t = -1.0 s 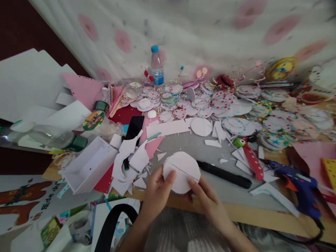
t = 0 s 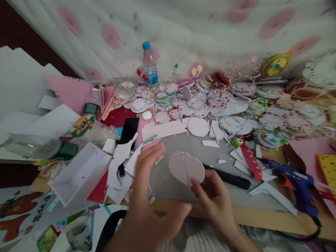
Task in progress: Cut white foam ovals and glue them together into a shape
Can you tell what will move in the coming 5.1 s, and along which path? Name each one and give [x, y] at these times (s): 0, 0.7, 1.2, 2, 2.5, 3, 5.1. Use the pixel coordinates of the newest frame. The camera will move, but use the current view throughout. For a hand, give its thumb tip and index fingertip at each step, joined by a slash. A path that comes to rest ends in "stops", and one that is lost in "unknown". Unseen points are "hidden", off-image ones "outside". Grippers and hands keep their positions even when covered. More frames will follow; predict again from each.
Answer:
white foam oval with a seam line: [186, 169] [168, 187] [163, 179] [170, 171] [173, 176] [170, 181] [174, 182]
black utility knife: [225, 176] [211, 171] [218, 164] [198, 184] [194, 187] [200, 185] [202, 184]
left hand: [184, 198]/[160, 156] [168, 194]/[183, 172] [155, 178]/[179, 167] [178, 185]/[166, 153] [177, 193]/[173, 160] [173, 201]/[173, 161] [182, 202]/[178, 167]
right hand: [192, 180]/[194, 180] [210, 174]/[211, 167] [218, 172]/[216, 163] [197, 189]/[194, 182] [193, 196]/[192, 183] [200, 191]/[197, 180] [192, 191]/[193, 184]

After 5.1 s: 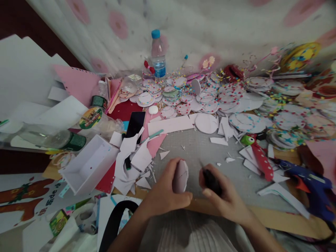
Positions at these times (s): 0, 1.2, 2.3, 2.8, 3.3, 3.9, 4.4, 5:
white foam oval with a seam line: [181, 177] [176, 177] [184, 170] [187, 180] [183, 176] [178, 170] [177, 174] [176, 177]
black utility knife: [211, 181] [204, 185] [215, 171] [214, 173] [212, 171] [210, 173] [207, 169] [218, 162]
left hand: [189, 197]/[185, 163] [178, 196]/[180, 159] [174, 163]/[180, 162] [182, 168]/[184, 173] [181, 164]/[182, 163] [179, 172]/[183, 171] [176, 175]/[182, 171] [176, 177]/[182, 174]
right hand: [200, 187]/[200, 181] [200, 193]/[204, 189] [206, 166]/[204, 171] [197, 170]/[200, 171] [195, 171]/[197, 172] [197, 177]/[198, 164] [197, 174]/[205, 176] [206, 164]/[210, 167]

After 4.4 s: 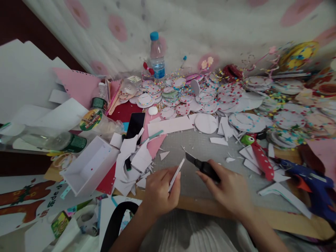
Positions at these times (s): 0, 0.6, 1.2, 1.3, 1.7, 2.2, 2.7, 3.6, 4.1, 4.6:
white foam oval with a seam line: [176, 175] [176, 178] [184, 187] [183, 178] [180, 172] [176, 176] [185, 182] [179, 169] [178, 179] [187, 170]
black utility knife: [207, 169] [218, 162] [210, 173] [206, 167] [196, 182] [225, 161] [206, 173] [195, 179] [229, 154] [214, 171]
left hand: [176, 176]/[182, 172] [176, 177]/[181, 175] [189, 186]/[184, 196] [186, 179]/[184, 192] [178, 179]/[184, 179] [179, 176]/[176, 192] [189, 183]/[189, 187] [180, 172]/[181, 180] [180, 178]/[181, 187] [190, 184]/[187, 152]
right hand: [197, 175]/[205, 176] [206, 164]/[210, 167] [195, 173]/[197, 174] [195, 171]/[197, 166] [190, 187]/[196, 187] [213, 162]/[217, 164] [194, 173]/[196, 171] [191, 184]/[198, 181] [217, 154]/[222, 162] [196, 170]/[197, 167]

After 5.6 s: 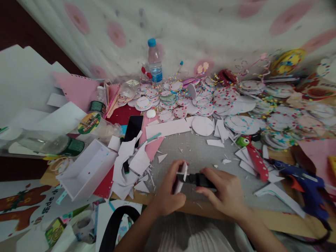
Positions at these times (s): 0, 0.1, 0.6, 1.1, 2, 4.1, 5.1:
white foam oval with a seam line: [181, 178] [176, 187] [180, 182] [186, 181] [183, 182] [180, 182] [168, 177]
black utility knife: [201, 181] [222, 160] [201, 187] [208, 176] [209, 180] [203, 179] [227, 158]
left hand: [180, 202]/[188, 167] [175, 211]/[187, 172] [180, 200]/[185, 161] [196, 201]/[189, 154] [183, 170]/[181, 168] [178, 175]/[179, 171] [170, 167]/[168, 175]
right hand: [199, 181]/[205, 178] [215, 164]/[218, 166] [194, 196]/[200, 190] [193, 173]/[194, 174] [190, 176]/[195, 182] [191, 176]/[195, 182] [218, 162]/[221, 166]

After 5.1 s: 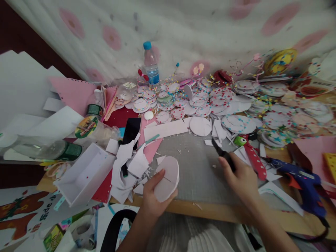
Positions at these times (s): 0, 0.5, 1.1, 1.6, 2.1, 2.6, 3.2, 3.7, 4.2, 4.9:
white foam oval with a seam line: [166, 178] [173, 169] [143, 194] [152, 188] [164, 175] [180, 164] [184, 171] [186, 174] [185, 176] [183, 176]
black utility knife: [226, 158] [208, 162] [223, 164] stops
plain white foam oval: [201, 126] [201, 126] [207, 123] [210, 167] [196, 166] [189, 167] [183, 169] [184, 172] [181, 175] [179, 175]
left hand: [168, 169]/[167, 177] [174, 164]/[170, 162] [141, 193]/[138, 186] [151, 187]/[149, 179] [158, 169]/[158, 166] [171, 157]/[172, 154] [179, 171]/[177, 163] [179, 173]/[179, 166] [182, 189]/[180, 154] [173, 161]/[189, 164]
right hand: [216, 162]/[220, 167] [207, 158]/[208, 153] [202, 123]/[202, 117] [213, 170]/[215, 171] [205, 167]/[197, 164] [195, 164]/[186, 158] [195, 173]/[189, 171] [196, 175]/[191, 176] [193, 175]/[188, 185] [194, 176]/[201, 188]

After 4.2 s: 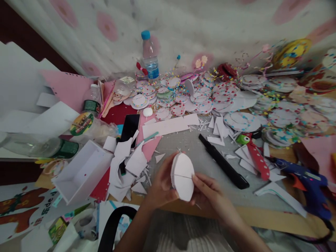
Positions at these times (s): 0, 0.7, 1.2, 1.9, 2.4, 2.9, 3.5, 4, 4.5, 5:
white foam oval with a seam line: [184, 176] [182, 177] [184, 171] [179, 175] [179, 178] [175, 178] [174, 178] [174, 178] [185, 187] [187, 188]
plain white foam oval: [179, 176] [177, 175] [176, 175] [176, 175] [176, 177] [173, 177] hidden hidden [180, 186] [182, 188]
left hand: [180, 192]/[179, 154] [171, 161]/[188, 164] [166, 166]/[181, 159] [173, 170]/[178, 158] [178, 185]/[179, 162] [169, 182]/[175, 159] [162, 167]/[170, 157] [169, 173]/[174, 158] [185, 230]/[182, 161] [193, 241]/[183, 164]
right hand: [192, 176]/[187, 186] [193, 176]/[200, 188] [196, 171]/[204, 183] [185, 183]/[190, 196] [188, 185]/[192, 198] [184, 182]/[187, 196] [185, 185]/[185, 194] [186, 183]/[184, 191] [193, 182]/[187, 191] [192, 180]/[192, 192]

